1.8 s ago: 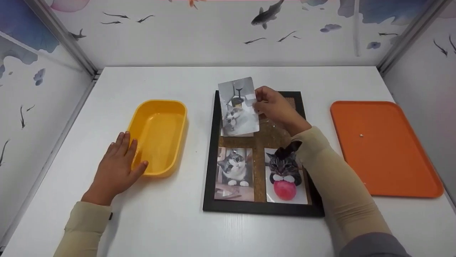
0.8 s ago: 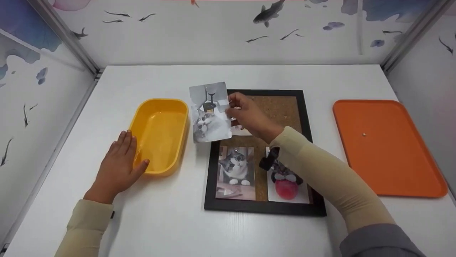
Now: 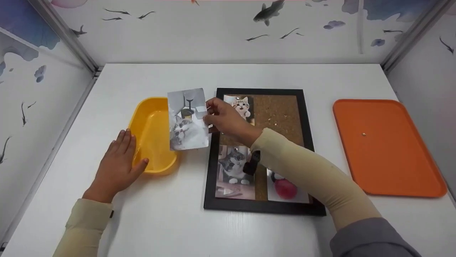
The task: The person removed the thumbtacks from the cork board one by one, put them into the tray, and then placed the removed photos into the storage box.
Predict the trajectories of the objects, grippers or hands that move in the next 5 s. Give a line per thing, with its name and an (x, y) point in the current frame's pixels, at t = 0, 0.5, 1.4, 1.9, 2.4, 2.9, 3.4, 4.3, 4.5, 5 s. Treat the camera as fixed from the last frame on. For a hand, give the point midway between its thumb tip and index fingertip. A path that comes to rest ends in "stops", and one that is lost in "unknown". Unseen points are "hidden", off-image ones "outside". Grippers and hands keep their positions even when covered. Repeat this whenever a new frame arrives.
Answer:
grayish photo of a white cat: (188, 119) (174, 128) (157, 129) (151, 132) (149, 136) (149, 144) (149, 137) (152, 138) (153, 141) (155, 140)
right hand: (207, 115) (192, 123) (173, 124) (166, 127) (162, 131) (156, 133) (158, 137) (163, 144) (163, 143) (169, 139)

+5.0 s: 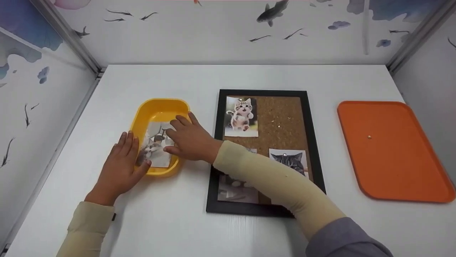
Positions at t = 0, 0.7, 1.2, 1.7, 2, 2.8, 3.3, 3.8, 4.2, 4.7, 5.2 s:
right hand: (171, 141) (209, 122) (226, 120) (239, 116) (246, 115) (248, 107) (247, 104) (248, 100) (246, 99) (243, 101) (242, 102)

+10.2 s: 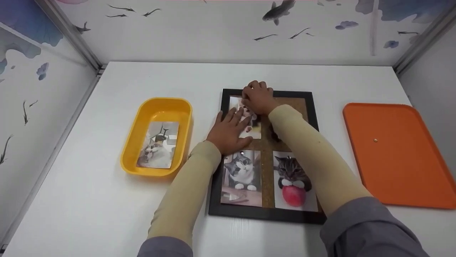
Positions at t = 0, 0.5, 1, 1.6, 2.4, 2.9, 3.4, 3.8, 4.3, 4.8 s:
small metal thumbtack: (244, 99) (244, 99) (244, 99) (244, 99) (243, 99) (244, 99) (245, 98) (250, 98) (257, 102) (269, 106)
right hand: (247, 101) (248, 101) (248, 101) (247, 101) (248, 102) (248, 102) (249, 101) (254, 102) (260, 107) (271, 109)

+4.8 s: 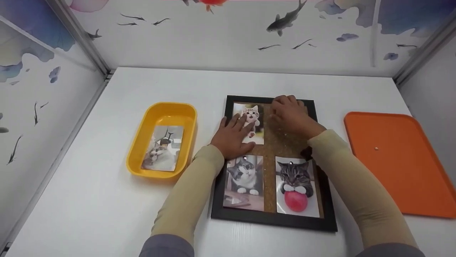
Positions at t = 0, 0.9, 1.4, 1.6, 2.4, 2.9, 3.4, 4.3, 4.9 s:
small metal thumbtack: (271, 113) (300, 117) (317, 122) (325, 126) (358, 137) (374, 143) (389, 146) (387, 149) (385, 152)
right hand: (274, 116) (302, 121) (319, 126) (327, 130) (358, 138) (376, 143) (390, 147) (388, 151) (386, 156)

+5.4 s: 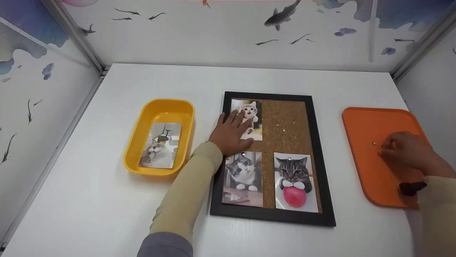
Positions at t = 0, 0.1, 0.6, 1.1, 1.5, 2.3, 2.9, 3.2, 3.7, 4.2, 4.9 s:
right hand: (384, 151) (383, 151) (377, 143) (366, 140) (357, 137) (340, 132) (330, 132) (321, 131) (306, 130) (287, 129) (267, 125)

